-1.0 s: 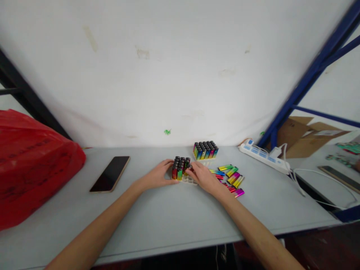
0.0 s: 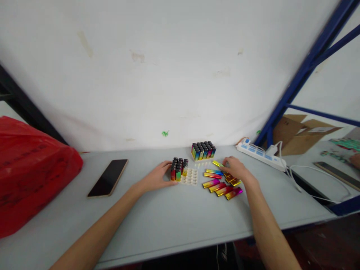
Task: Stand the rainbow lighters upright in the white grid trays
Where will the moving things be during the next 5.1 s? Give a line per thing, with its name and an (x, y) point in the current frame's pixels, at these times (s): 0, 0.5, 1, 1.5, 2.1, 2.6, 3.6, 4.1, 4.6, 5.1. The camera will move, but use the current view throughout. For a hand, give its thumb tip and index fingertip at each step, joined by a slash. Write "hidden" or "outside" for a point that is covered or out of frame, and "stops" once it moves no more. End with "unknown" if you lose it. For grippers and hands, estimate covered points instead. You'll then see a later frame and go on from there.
green-gold rainbow lighter: (220, 165) (212, 156) (203, 156) (205, 161) (203, 163) (189, 172) (185, 172) stops
magenta-gold rainbow lighter: (233, 177) (233, 177) (233, 177) (233, 177) (233, 177) (233, 177) (233, 177) (231, 175) (229, 173) (228, 172)
right hand: (221, 166)/(223, 165) (208, 153)/(213, 156) (199, 158)/(202, 156) (197, 156)/(203, 168) (194, 160)/(200, 168) (185, 169)/(193, 176) (190, 168)/(194, 174) (215, 185)/(210, 173) (219, 166)/(212, 158) (221, 169)/(230, 172)

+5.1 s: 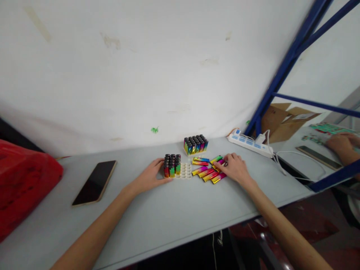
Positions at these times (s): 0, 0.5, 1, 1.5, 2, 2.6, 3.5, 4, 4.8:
right hand: (213, 161)/(222, 163) (214, 156)/(219, 153) stops

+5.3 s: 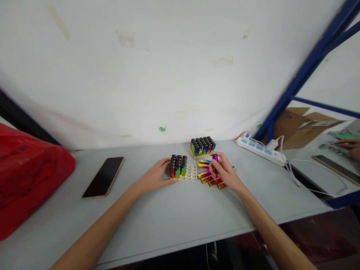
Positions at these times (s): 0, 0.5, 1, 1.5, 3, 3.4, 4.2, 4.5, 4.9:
magenta-gold rainbow lighter: (214, 163) (198, 162) (194, 162) (189, 172) (183, 173) stops
green-gold rainbow lighter: (221, 162) (221, 162) (221, 162) (221, 162) (223, 153) (213, 155) (199, 155) (202, 156) (197, 157)
right hand: (210, 159)/(208, 157) (186, 158)/(199, 167) (188, 158)/(194, 167) (184, 173)/(190, 178) (218, 154)/(222, 153) (209, 150)/(212, 157) (188, 149)/(201, 159) (195, 154)/(204, 162) (192, 154)/(194, 161)

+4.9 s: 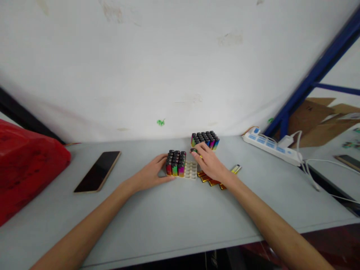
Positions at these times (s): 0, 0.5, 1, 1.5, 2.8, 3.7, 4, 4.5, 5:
green-gold rainbow lighter: (197, 154) (191, 157) (190, 158) (190, 158) (190, 158) (190, 158) hidden hidden hidden
blue-gold rainbow lighter: (206, 159) (206, 159) (206, 159) (207, 154) (206, 154) (195, 155) (193, 157) (189, 160) (189, 160)
right hand: (192, 150)/(194, 158) (189, 155)/(196, 161) (205, 149)/(203, 153) (206, 157)/(206, 155) (195, 149)/(205, 160) (190, 156)/(197, 162) (188, 158)/(197, 164) (193, 158)/(198, 163) (203, 166)/(205, 166)

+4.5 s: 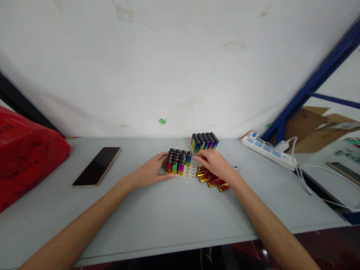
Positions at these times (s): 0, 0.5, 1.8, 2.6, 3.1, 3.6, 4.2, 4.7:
red-gold rainbow lighter: (202, 168) (206, 165) (202, 158) (195, 162) (190, 164) stops
right hand: (192, 158)/(197, 163) (202, 166)/(204, 166) (192, 154)/(204, 163) (187, 160)/(196, 167) (186, 164)/(198, 169) (194, 157)/(197, 162) (229, 171)/(221, 164) (235, 172)/(232, 168)

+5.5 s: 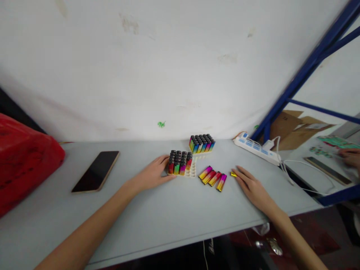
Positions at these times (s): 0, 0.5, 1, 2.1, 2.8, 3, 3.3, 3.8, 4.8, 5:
silver-gold lighter: (235, 175) (230, 189) hidden hidden hidden hidden hidden hidden (218, 165) (220, 156)
magenta-gold rainbow lighter: (205, 173) (205, 173) (202, 165) hidden hidden hidden hidden hidden (211, 159) (211, 159)
red-gold rainbow lighter: (209, 177) (209, 177) (203, 170) hidden hidden hidden hidden hidden (211, 163) (211, 163)
right hand: (236, 177)/(229, 171) (227, 183)/(219, 169) (203, 175)/(197, 163) (203, 171)/(201, 159) (200, 166)/(196, 162) (204, 166)/(198, 160) (201, 168)/(201, 157) (204, 163)/(201, 153) (223, 161)/(223, 163) (222, 143)/(221, 150)

